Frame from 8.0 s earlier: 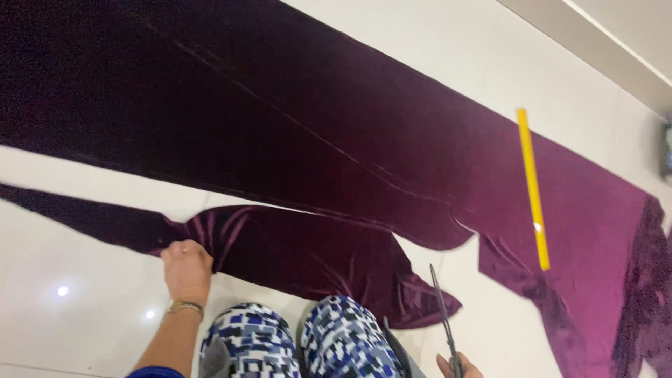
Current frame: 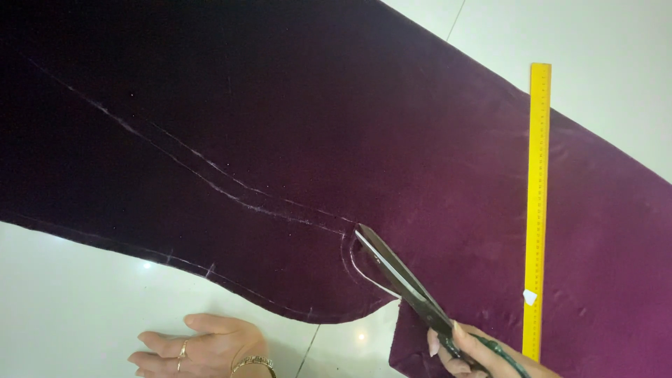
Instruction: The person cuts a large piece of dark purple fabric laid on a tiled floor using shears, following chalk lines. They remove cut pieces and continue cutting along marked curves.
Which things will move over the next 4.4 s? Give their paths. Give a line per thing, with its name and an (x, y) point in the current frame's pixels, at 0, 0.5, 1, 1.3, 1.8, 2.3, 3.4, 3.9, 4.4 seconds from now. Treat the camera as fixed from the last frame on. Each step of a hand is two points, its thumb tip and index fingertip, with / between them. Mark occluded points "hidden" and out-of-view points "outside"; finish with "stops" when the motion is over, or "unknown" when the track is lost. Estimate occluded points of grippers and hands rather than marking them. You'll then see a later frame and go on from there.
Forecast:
green-handled metal shears: (433, 313) (457, 289) (465, 267) (465, 267) (466, 273) (449, 264) (428, 259) stops
right hand: (452, 328)/(426, 356) (468, 298)/(461, 325) (464, 280)/(457, 267) (458, 281)/(464, 290) (455, 288)/(475, 296) (440, 279)/(463, 286) (418, 274)/(439, 281) (417, 271)/(440, 277) (416, 269)/(441, 274)

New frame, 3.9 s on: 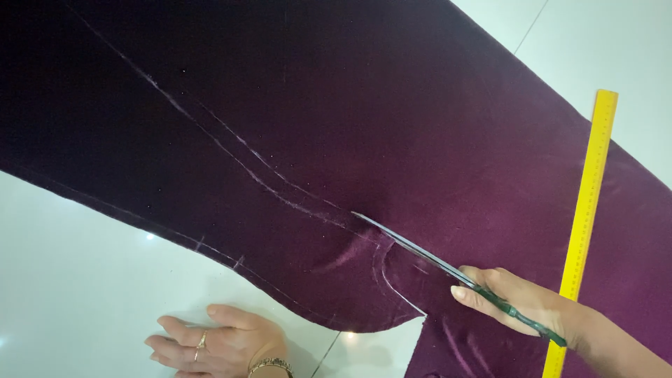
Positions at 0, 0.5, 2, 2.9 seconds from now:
green-handled metal shears: (464, 278) (465, 278) (430, 258) (412, 252)
left hand: (205, 311)/(161, 324) (206, 308)/(162, 322) (207, 304)/(161, 321) (52, 284)/(10, 314)
right hand: (452, 292)/(475, 301) (452, 290)/(478, 299) (416, 269)/(447, 280) (402, 270)/(424, 283)

